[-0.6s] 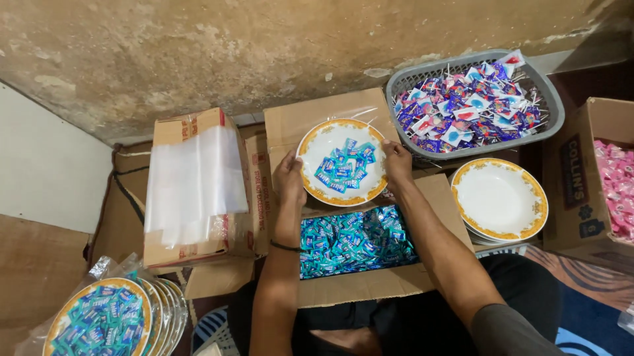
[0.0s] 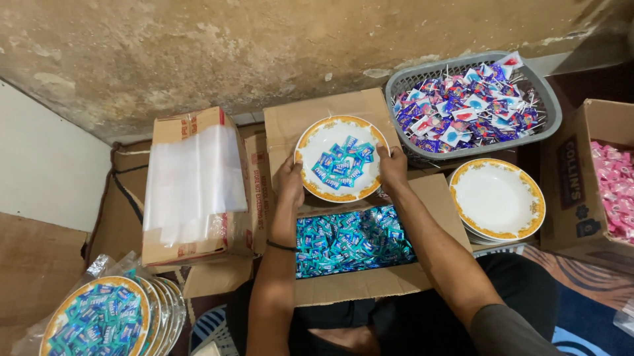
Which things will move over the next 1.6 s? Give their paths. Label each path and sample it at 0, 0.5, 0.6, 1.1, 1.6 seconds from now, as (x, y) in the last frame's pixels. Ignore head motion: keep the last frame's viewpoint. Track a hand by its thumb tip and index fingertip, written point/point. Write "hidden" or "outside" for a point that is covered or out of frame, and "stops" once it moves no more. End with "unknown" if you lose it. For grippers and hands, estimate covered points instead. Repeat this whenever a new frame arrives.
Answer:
left hand: (306, 161)/(299, 150) (299, 161)/(291, 150) (294, 166)/(288, 152) (298, 164)/(292, 154) (295, 159)/(292, 141)
right hand: (378, 144)/(380, 156) (375, 149)/(381, 155) (374, 147)/(378, 154) (376, 149)/(377, 153) (372, 153)/(368, 146)

